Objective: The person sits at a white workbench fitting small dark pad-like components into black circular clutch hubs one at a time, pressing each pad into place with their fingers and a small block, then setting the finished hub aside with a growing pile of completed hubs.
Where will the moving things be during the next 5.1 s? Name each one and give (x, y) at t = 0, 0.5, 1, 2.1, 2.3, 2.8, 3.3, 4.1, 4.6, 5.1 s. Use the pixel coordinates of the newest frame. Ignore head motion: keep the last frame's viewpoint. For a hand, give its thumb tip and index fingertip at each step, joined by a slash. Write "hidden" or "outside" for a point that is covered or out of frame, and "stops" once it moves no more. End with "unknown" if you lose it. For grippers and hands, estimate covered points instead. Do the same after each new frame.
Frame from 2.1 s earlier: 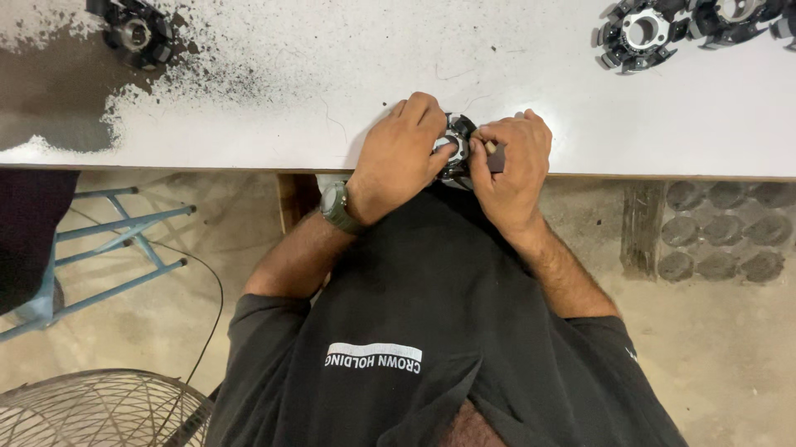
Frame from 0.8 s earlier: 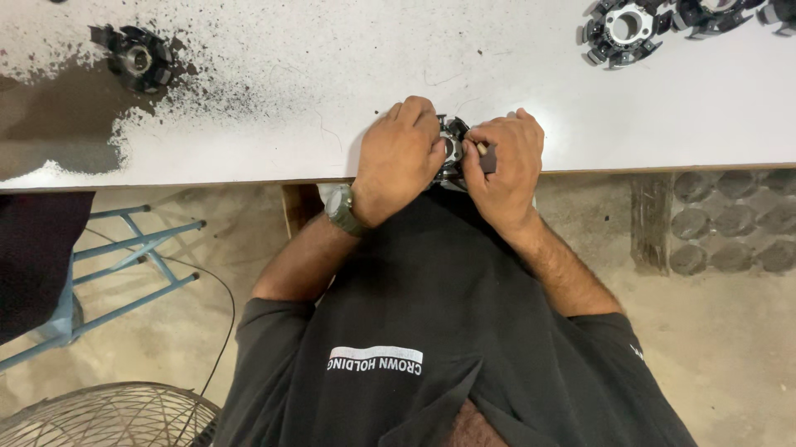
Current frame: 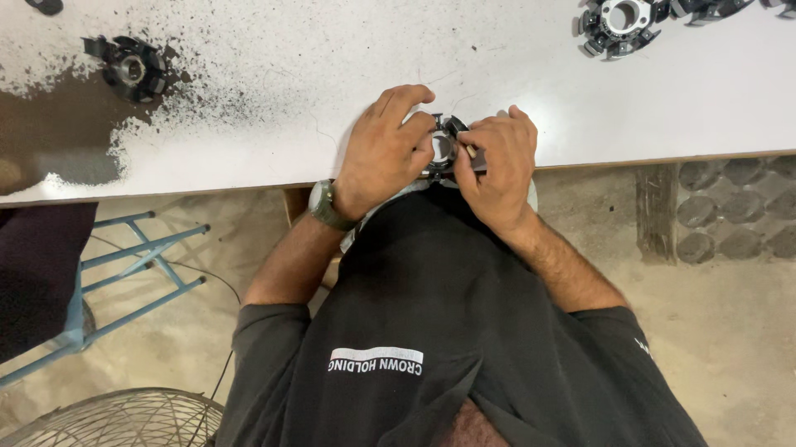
black clutch hub with silver center: (439, 147) (443, 158) (442, 157) (438, 155) (439, 154) (441, 137) (520, 15) stops
black clutch hub with silver center: (132, 68) (132, 68) (132, 68) (132, 68) (132, 68) (137, 67) (141, 67) (410, 133) (425, 138) (426, 144)
small blade tool with cream block handle: (470, 150) (471, 168) (470, 170) (472, 172) (469, 173) (486, 138) (477, 122) (505, 134) (469, 147) (464, 158)
left hand: (425, 138)/(426, 128) (431, 144)/(433, 130) (432, 151)/(433, 138) (425, 152)/(424, 144) (426, 153)/(424, 144) (425, 158)/(421, 151) (184, 60)/(110, 34) (413, 174)/(416, 82) (427, 143)/(433, 122) (429, 143)/(427, 128)
right hand: (461, 147)/(465, 135) (459, 160)/(464, 154) (458, 161)/(462, 155) (460, 161)/(462, 156) (458, 163)/(460, 159) (472, 132)/(473, 125) (480, 130)/(488, 120) (508, 142)/(523, 132) (459, 142)/(462, 129) (454, 153)/(459, 142)

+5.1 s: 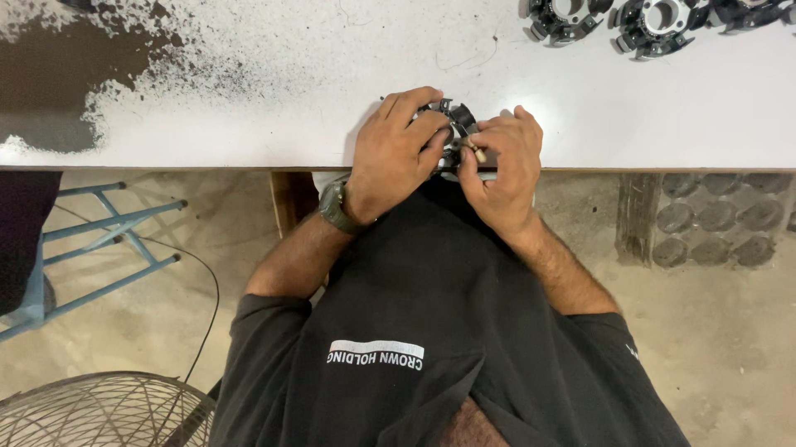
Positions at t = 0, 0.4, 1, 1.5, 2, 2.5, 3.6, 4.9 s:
left hand: (443, 136)/(443, 120) (441, 137)/(441, 126) (443, 135)/(438, 129) (447, 133)/(444, 121) (444, 142)/(441, 132) (444, 133)/(437, 129) (435, 122)/(428, 107) (433, 132)/(433, 120)

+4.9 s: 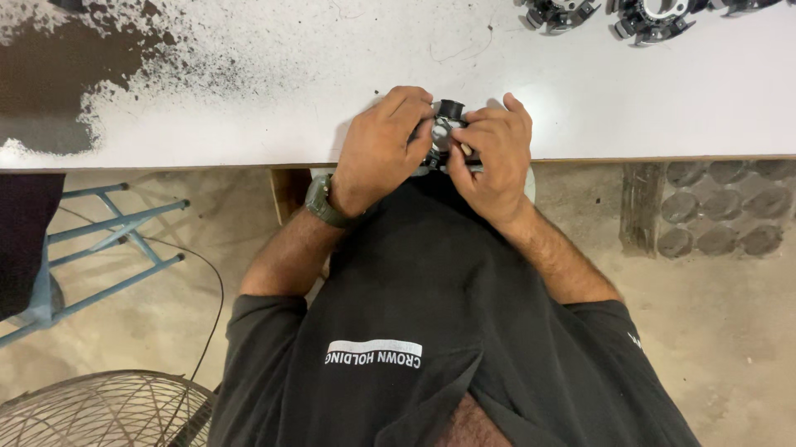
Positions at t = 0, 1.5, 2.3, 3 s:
black clutch hub with silver center: (440, 135) (445, 132) outside outside
small blade tool with cream block handle: (465, 148) (514, 94) (514, 94) hidden
left hand: (428, 125)/(427, 113) (469, 173)/(491, 100) (568, 38)/outside (724, 44)/outside
right hand: (455, 140)/(458, 133) (588, 61)/(627, 39) outside outside

